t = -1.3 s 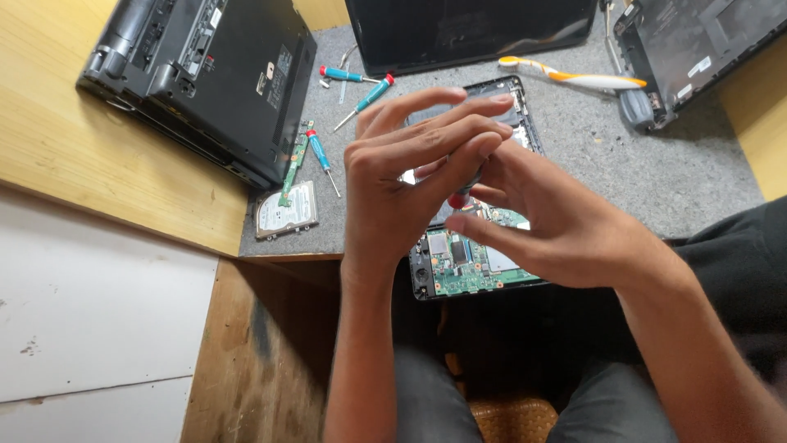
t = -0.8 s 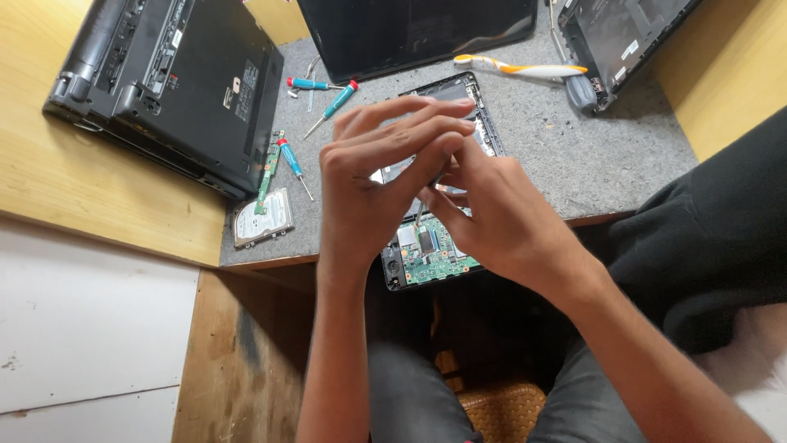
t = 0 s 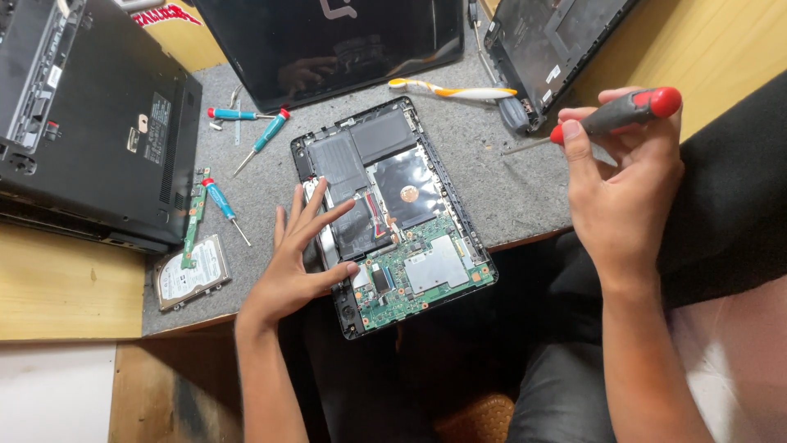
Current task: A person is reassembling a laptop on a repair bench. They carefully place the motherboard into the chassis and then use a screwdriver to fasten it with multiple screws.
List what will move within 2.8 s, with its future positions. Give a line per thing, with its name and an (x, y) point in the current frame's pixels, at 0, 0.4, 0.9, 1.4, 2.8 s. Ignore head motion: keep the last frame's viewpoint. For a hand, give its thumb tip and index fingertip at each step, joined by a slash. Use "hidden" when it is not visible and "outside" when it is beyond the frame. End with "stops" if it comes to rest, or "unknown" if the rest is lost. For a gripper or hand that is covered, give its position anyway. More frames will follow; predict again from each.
large red and black screwdriver: (601, 119) (566, 106) (479, 191) (451, 187) (417, 191)
left hand: (358, 269)/(355, 205) (359, 263)/(357, 207) (355, 239)/(350, 205) (346, 232)/(345, 232) (348, 234)/(338, 245)
right hand: (568, 121)/(607, 103) (534, 111)/(569, 92) (455, 196)/(479, 177) (431, 192)/(455, 171) (388, 210)/(410, 177)

